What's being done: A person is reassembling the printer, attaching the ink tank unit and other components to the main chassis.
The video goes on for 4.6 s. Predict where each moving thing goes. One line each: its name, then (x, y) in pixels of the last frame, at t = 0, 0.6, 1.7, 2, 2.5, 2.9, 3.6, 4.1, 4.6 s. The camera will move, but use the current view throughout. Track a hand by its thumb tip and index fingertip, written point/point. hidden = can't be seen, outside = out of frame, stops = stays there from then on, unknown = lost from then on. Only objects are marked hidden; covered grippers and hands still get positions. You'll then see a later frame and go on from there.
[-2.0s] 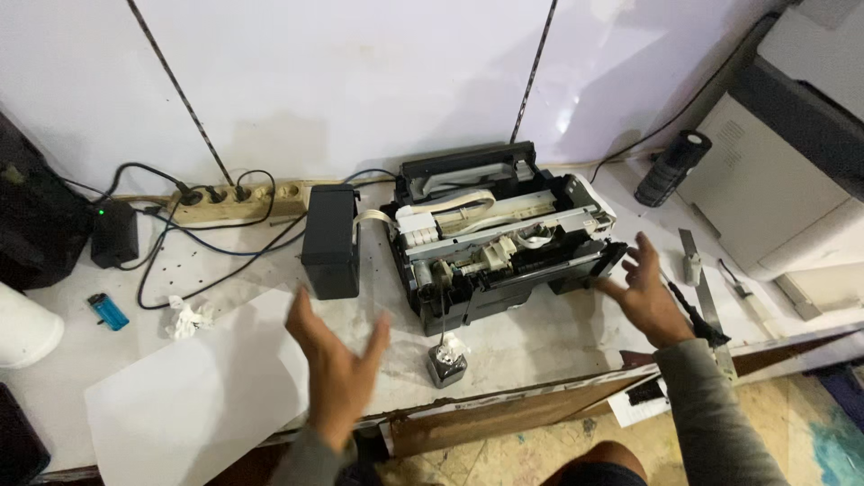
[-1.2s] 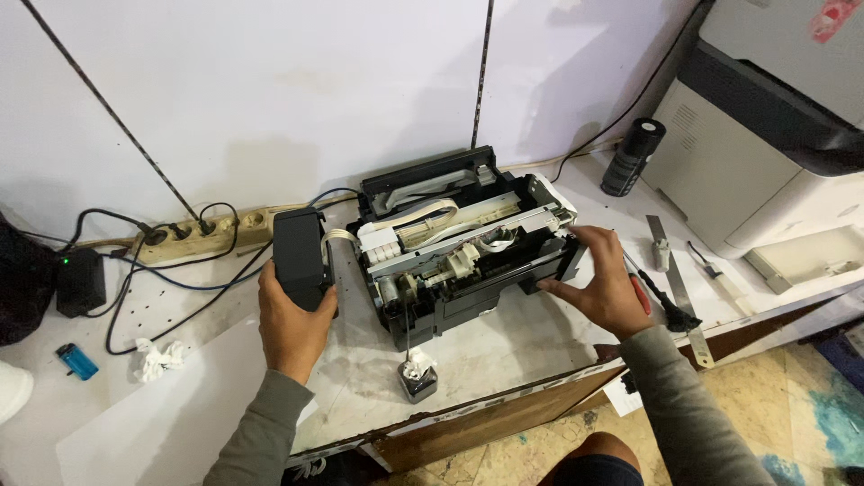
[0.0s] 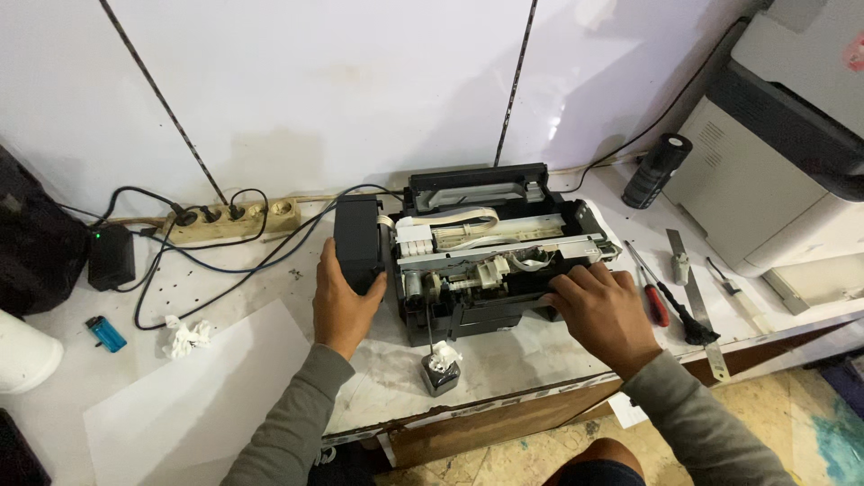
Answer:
open black printer chassis: (497, 254) (507, 266) (515, 273) (516, 276) (516, 276) (519, 281) (523, 284) (528, 294) (536, 305)
black ink tank unit: (358, 240) (369, 237) (385, 230) (391, 224) stops
small ink bottle plugged with tissue: (440, 370) (440, 370) (440, 370) (440, 370) (440, 370) (440, 370) (442, 367) (427, 349) (421, 316)
left hand: (381, 275)/(330, 239) (391, 274)/(343, 233) (396, 268)/(352, 221) (390, 319)/(334, 271) (479, 373)/(397, 332) (475, 368)/(402, 329) (466, 363)/(430, 350) (449, 347)/(422, 333) (444, 321)/(415, 300)
right hand: (547, 297)/(556, 290) (547, 326)/(565, 328) (548, 357)/(563, 317) (618, 368)/(653, 300) (612, 372)/(632, 334) (597, 364)/(611, 341) (591, 360)/(616, 356) (573, 386)/(598, 389) (541, 386)/(565, 410)

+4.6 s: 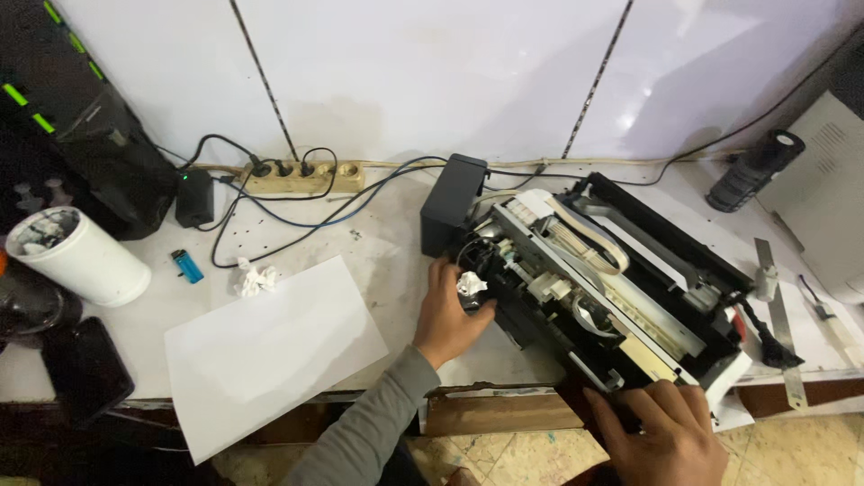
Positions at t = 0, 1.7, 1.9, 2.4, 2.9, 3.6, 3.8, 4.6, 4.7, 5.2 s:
left hand: (494, 301)/(466, 277) (379, 305)/(375, 308) (366, 293)/(364, 298) (342, 311)/(327, 302) (346, 319)/(343, 309) (327, 298)/(328, 292) (321, 245)/(323, 242) (346, 240)/(345, 233) (346, 239)/(345, 232) (336, 233)/(337, 229)
right hand: (593, 380)/(616, 409) (552, 484)/(540, 442) (462, 415)/(466, 398) (429, 354)/(436, 330) stops

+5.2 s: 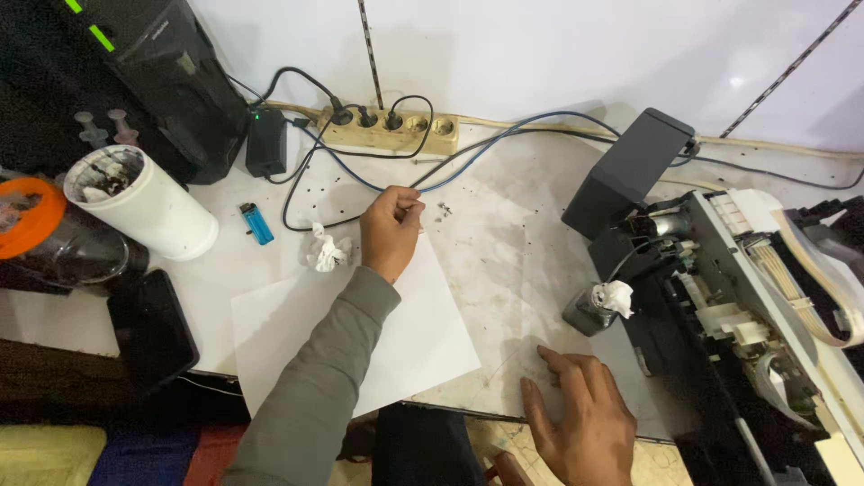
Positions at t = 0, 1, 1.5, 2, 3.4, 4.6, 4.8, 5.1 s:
open black printer chassis: (756, 337) (756, 337) (756, 337) (756, 337) (756, 337) (740, 361) stops
left hand: (419, 206)/(420, 200) (424, 204)/(421, 215) (414, 208)/(424, 193) (400, 173)/(389, 182) outside outside outside (618, 347)/(572, 277)
right hand: (528, 383)/(542, 351) (527, 383)/(541, 353) (541, 394)/(555, 360) outside outside (668, 171)/(605, 133) stops

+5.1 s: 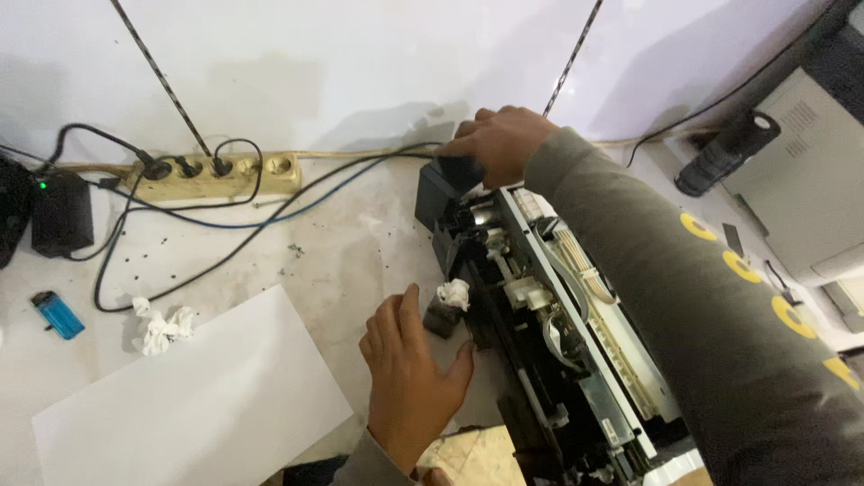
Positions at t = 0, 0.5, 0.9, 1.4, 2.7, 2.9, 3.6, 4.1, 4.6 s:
open black printer chassis: (567, 321) (567, 321) (567, 321) (567, 321) (477, 293) (462, 291) (481, 292) (469, 287) (473, 290)
black ink tank unit: (447, 186) (497, 171) (531, 162) (531, 162) (531, 162) (531, 162) (529, 152) (529, 153) (538, 161)
small ink bottle plugged with tissue: (447, 308) (448, 311) (447, 310) (444, 307) (381, 198) (378, 189) (405, 190) stops
left hand: (471, 345)/(420, 290) (460, 332)/(440, 296) (458, 333)/(435, 295) (450, 337)/(430, 295) (381, 217)/(387, 187) (380, 211)/(382, 178) (634, 419)/(614, 396) (600, 418)/(539, 352) (594, 416)/(544, 359)
right hand: (489, 180)/(433, 153) (537, 181)/(489, 136) (556, 172)/(527, 116) outside/(663, 424) (387, 396)/(429, 386) (359, 401)/(408, 385) (549, 155)/(554, 114) (553, 171)/(553, 123) (564, 179)/(569, 127)

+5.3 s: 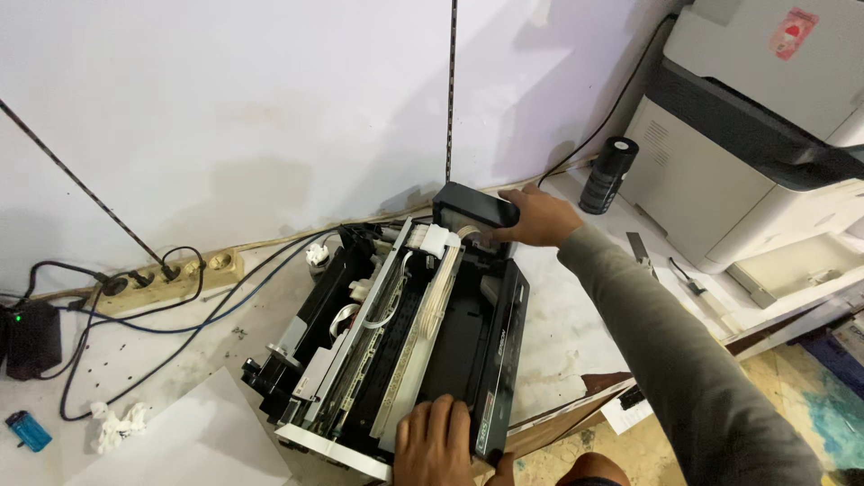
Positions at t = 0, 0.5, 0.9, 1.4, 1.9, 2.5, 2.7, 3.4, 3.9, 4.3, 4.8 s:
black ink tank unit: (475, 216) (479, 227) (487, 226) (485, 228) (485, 225) (485, 225) (485, 223) (507, 230) stops
small ink bottle plugged with tissue: (317, 261) (317, 261) (317, 261) (317, 261) (317, 261) (323, 257) (323, 245) (358, 219) (370, 222) stops
left hand: (511, 455)/(464, 411) (388, 459)/(396, 443) (237, 412)/(222, 394) (259, 375)/(233, 371) (218, 358)/(236, 342) (322, 278)/(328, 240) (331, 264)/(336, 240) (363, 234)/(362, 217) (264, 264)/(254, 272) (237, 334)/(232, 332) (219, 323)/(220, 314)
right hand: (484, 237)/(501, 193) (483, 247)/(503, 217) (490, 252)/(525, 212) (495, 263)/(520, 223) (495, 263)/(521, 223) (491, 261)/(523, 211) (495, 258)/(521, 212) (519, 265)/(547, 217) (524, 283)/(514, 271) (523, 303)/(512, 298) (525, 343)/(517, 318)

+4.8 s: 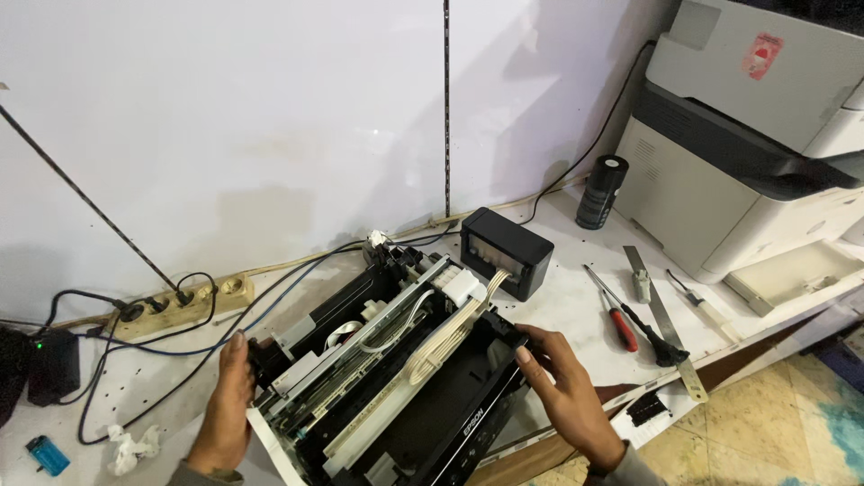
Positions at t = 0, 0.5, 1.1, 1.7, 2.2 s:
open black printer chassis: (389, 371) (399, 361) (416, 347) (408, 365) (401, 393)
small ink bottle plugged with tissue: (377, 247) (377, 247) (406, 239) (433, 239) (433, 239)
left hand: (234, 339)/(234, 332) (360, 268)/(350, 235) (406, 253)/(406, 244) (315, 248)/(310, 236) outside
right hand: (523, 353)/(516, 329) (516, 366)/(518, 330) (500, 370)/(514, 342) (503, 395)/(525, 364) (512, 402)/(528, 355)

